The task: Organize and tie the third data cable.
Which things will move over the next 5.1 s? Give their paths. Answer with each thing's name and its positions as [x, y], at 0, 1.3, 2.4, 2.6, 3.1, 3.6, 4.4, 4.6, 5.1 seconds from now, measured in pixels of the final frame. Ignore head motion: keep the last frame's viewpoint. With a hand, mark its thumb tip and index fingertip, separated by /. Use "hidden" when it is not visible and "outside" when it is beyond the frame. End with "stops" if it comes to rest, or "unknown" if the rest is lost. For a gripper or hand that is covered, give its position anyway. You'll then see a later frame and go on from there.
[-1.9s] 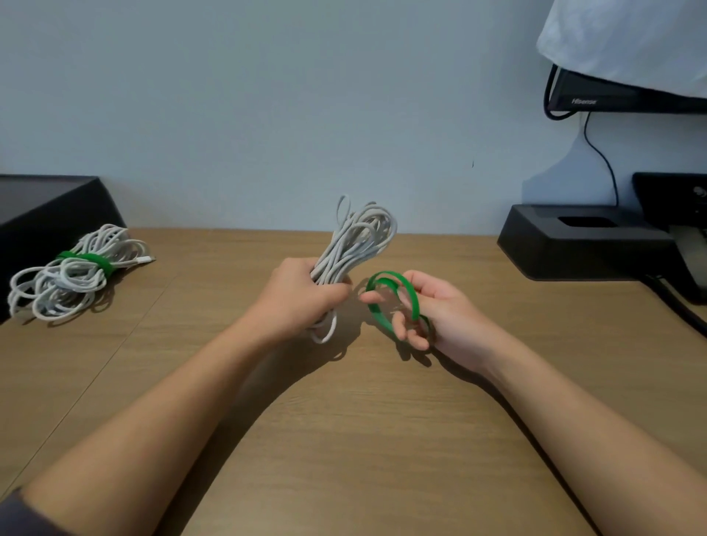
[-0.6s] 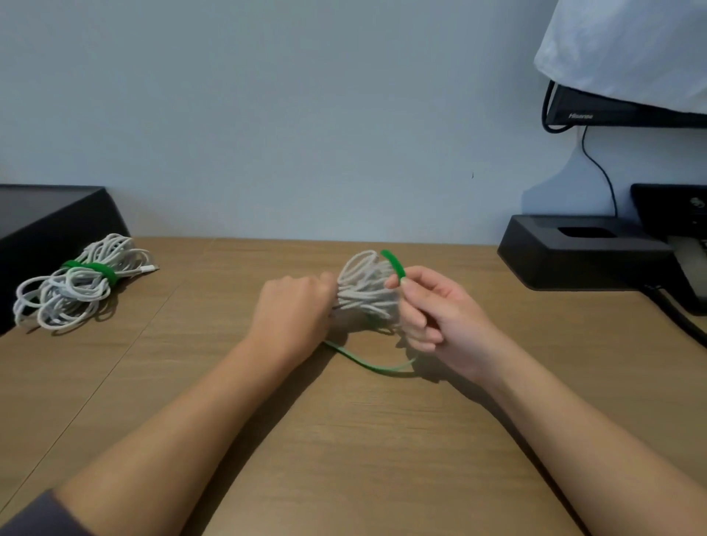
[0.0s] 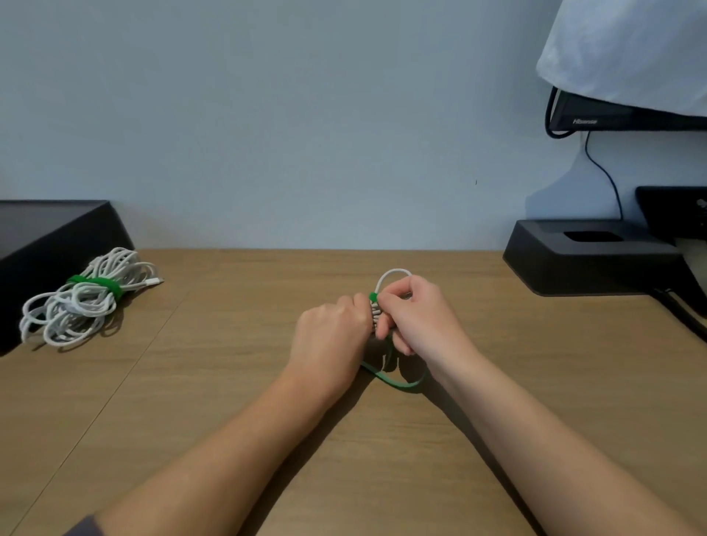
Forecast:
coiled white cable: [376, 313] [353, 286] [335, 257] [333, 252] [347, 264] [357, 289] [373, 276] stops
green velcro strap: [374, 298] [355, 287] [355, 273] [351, 267] [350, 273] [359, 295] [370, 284] [371, 285] [375, 281]
left hand: [343, 340]/[348, 330] [343, 304]/[337, 291] [355, 289]/[336, 298] [349, 280]/[340, 291] [365, 290]/[361, 317] [373, 299]/[387, 320] [374, 292]/[393, 300] [381, 295]/[397, 301] [373, 285]/[398, 302]
right hand: [384, 295]/[378, 297] [372, 287]/[364, 279] [396, 287]/[393, 312] [388, 279]/[378, 297] [378, 279]/[374, 299] [375, 295]/[367, 296] [386, 284]/[381, 295] [387, 284]/[384, 297] [395, 277]/[391, 291]

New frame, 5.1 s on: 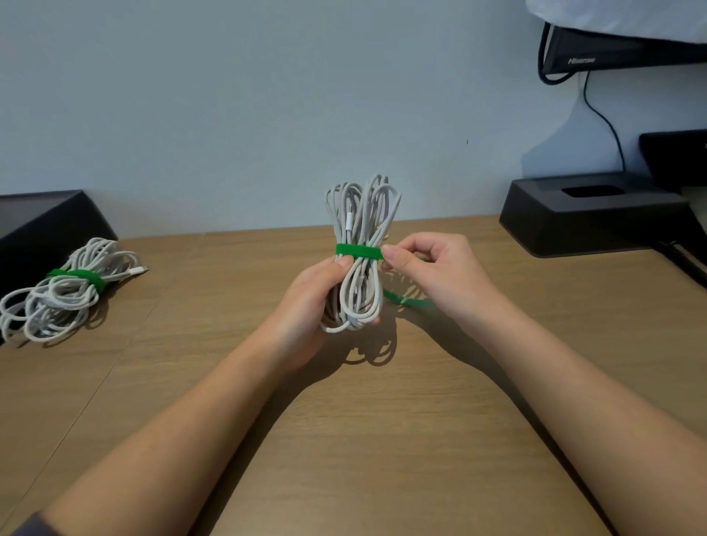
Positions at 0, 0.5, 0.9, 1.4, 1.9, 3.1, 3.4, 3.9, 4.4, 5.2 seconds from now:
coiled white cable: [360, 245] [362, 248] [361, 255] [363, 258] [362, 262] [360, 264] [364, 263] [364, 268] [362, 263] [359, 263]
green velcro strap: [360, 252] [365, 257] [361, 264] [361, 268] [365, 271] [364, 273] [365, 270] [367, 277] [365, 270] [363, 270]
left hand: [358, 256]/[385, 273] [355, 242]/[382, 271] [347, 257]/[359, 264] [346, 260]/[359, 260] [355, 267]/[371, 273] [360, 274]/[371, 273] [356, 272]/[370, 273] [364, 277]/[369, 271] [354, 262]/[378, 278] [352, 262]/[373, 277]
right hand: [381, 246]/[378, 261] [377, 253]/[375, 269] [375, 265]/[373, 279] [375, 268]/[375, 277] [373, 270]/[367, 274] [371, 273]/[372, 281] [374, 271]/[381, 283] [373, 277]/[372, 285] [377, 269]/[377, 283] [376, 270]/[374, 284]

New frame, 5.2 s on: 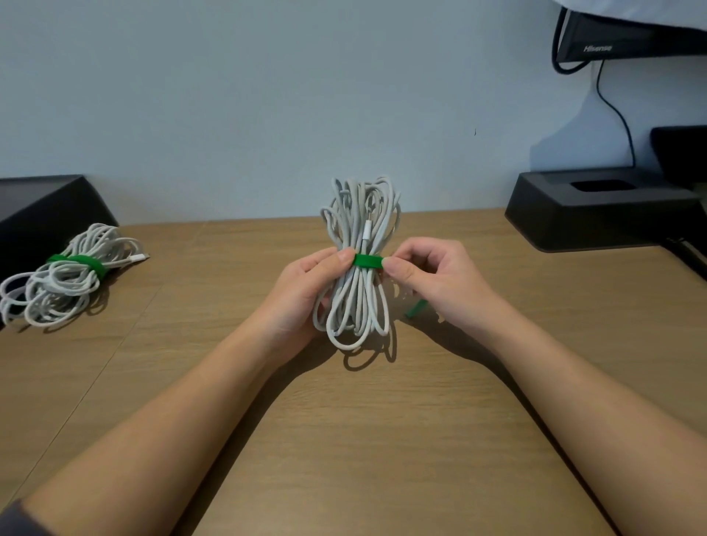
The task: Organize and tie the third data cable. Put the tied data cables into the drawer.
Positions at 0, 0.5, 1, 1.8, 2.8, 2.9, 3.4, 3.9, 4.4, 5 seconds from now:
coiled white cable: [363, 253] [369, 257] [365, 258] [366, 256] [370, 256] [371, 257] [358, 256] [369, 266] [351, 262] [149, 256]
green velcro strap: [368, 261] [371, 265] [370, 267] [372, 262] [371, 263] [370, 265] [371, 263] [373, 272] [357, 269] [214, 264]
left hand: [357, 252]/[377, 268] [361, 268]/[368, 259] [363, 262]/[380, 275] [364, 269]/[379, 270] [362, 262]/[377, 259] [357, 264]/[378, 262] [359, 265]/[371, 265] [367, 268]/[388, 273] [345, 265]/[360, 266] [141, 273]/[125, 275]
right hand: [381, 261]/[379, 275] [377, 266]/[373, 268] [380, 264]/[386, 275] [386, 260]/[385, 265] [388, 262]/[389, 276] [387, 262]/[388, 276] [385, 265]/[385, 274] [379, 274]/[385, 283] [382, 276]/[369, 281] [298, 301]/[307, 267]

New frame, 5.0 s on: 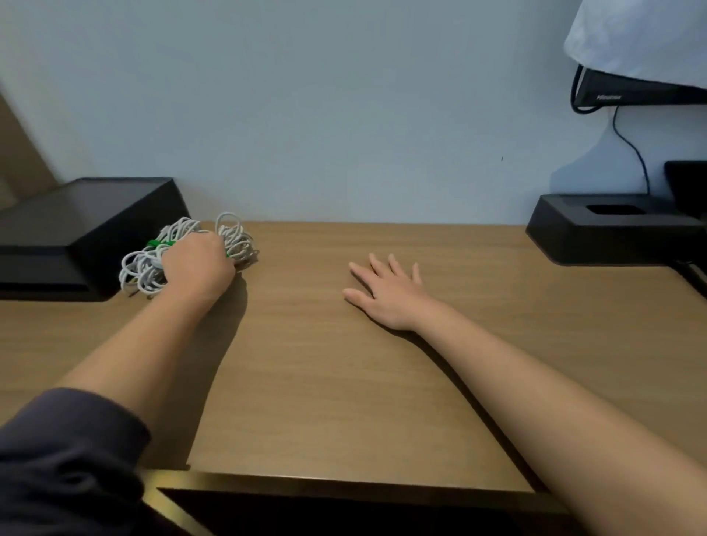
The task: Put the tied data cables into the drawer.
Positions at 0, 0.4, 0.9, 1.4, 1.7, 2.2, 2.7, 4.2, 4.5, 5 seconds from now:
green velcro strap: [280, 256] [218, 251] stops
dark gray drawer: [35, 276] [35, 276] [35, 276] [35, 276] [35, 276] [35, 276] [35, 276] [6, 292] outside outside
left hand: [220, 258]/[208, 258] [321, 280]/[308, 251] [337, 286]/[329, 265] [336, 292]/[327, 272] [335, 293]/[327, 270] [337, 295]/[330, 271] [209, 340]/[227, 307] outside outside outside
right hand: [344, 289]/[351, 263] [342, 288]/[349, 264] [347, 285]/[349, 262] [350, 293]/[357, 285] [352, 304]/[360, 285] [349, 294]/[358, 274] [248, 311]/[267, 286] [60, 279]/[50, 318] [30, 313]/[32, 333] [36, 321]/[42, 335]

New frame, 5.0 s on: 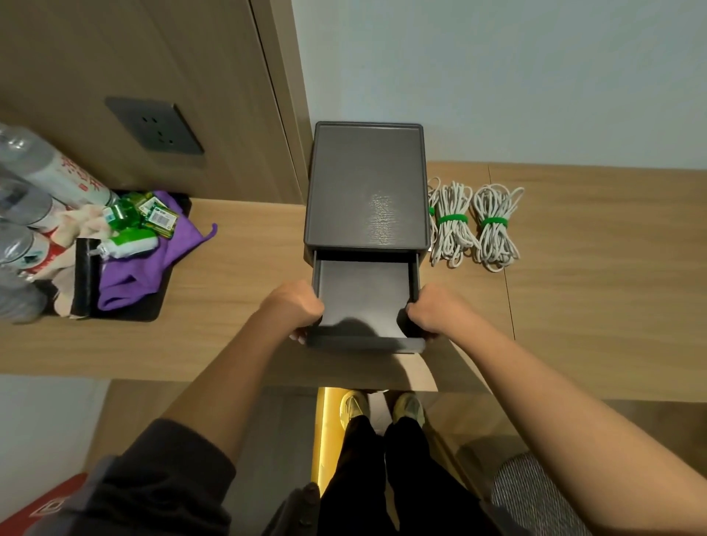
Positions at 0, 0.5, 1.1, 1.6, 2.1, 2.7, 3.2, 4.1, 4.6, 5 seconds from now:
coiled white cable: [495, 227] [495, 227] [495, 227] [495, 227] [490, 224] [533, 210] [448, 259] [376, 303] stops
green velcro strap: [495, 221] [495, 221] [495, 221] [495, 221] [488, 225] [526, 211] [440, 260] [381, 304] [379, 306] [378, 309]
tied white cable bundle: [453, 223] [453, 223] [453, 223] [453, 223] [456, 198] [488, 205] [383, 270] [345, 305] stops
dark gray drawer: [366, 301] [363, 318] [364, 323] stops
left hand: [312, 304]/[307, 319] [312, 308]/[307, 318] [316, 297]/[305, 303] [443, 225]/[435, 219] [458, 224]/[441, 224] [500, 202]/[468, 217] [399, 265]/[364, 265] [352, 298]/[346, 263] [354, 319]/[350, 276] [351, 321]/[349, 274]
right hand: [409, 303]/[418, 313] [409, 307]/[419, 320] [406, 304]/[420, 323] [492, 240]/[499, 236] [483, 223]/[499, 235] [515, 212]/[521, 229] [424, 259]/[436, 270] [378, 303]/[390, 266] [366, 307]/[387, 257] [376, 303]/[397, 259]

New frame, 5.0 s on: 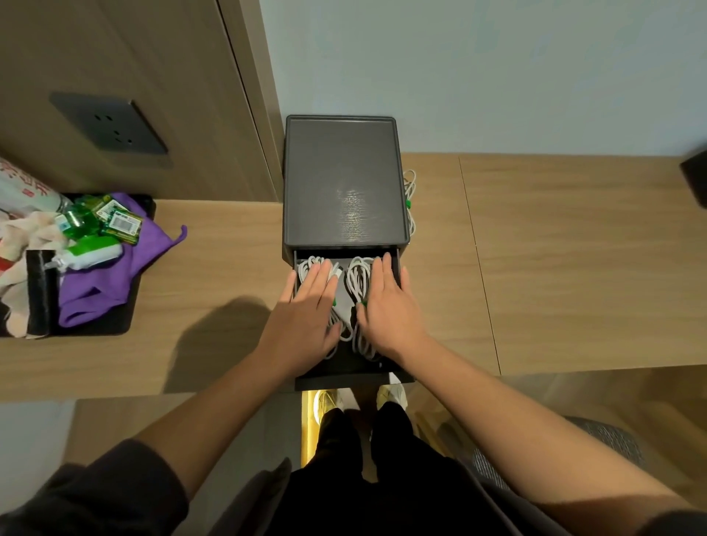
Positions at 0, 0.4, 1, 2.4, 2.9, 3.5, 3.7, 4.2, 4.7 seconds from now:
coiled white cable: [359, 301] [362, 308] [373, 341] [381, 321] stops
small tied white cable: [409, 203] [409, 203] [409, 203] [409, 203] [420, 209] [343, 296] [342, 293] [345, 288] [345, 288]
left hand: [336, 319]/[331, 272] [334, 319]/[333, 270] [334, 316]/[330, 268] [337, 311]/[331, 268] [335, 312]/[332, 270] [332, 318]/[331, 269] [334, 315]/[331, 263] [335, 310]/[341, 263] [350, 346]/[346, 282]
right hand: [360, 299]/[378, 255] [359, 307]/[376, 259] [358, 301]/[355, 275] [410, 213]/[415, 223] [417, 221]/[423, 234] [350, 301]/[357, 309] [339, 302]/[355, 308] [353, 302]/[363, 260] [349, 336]/[361, 277]

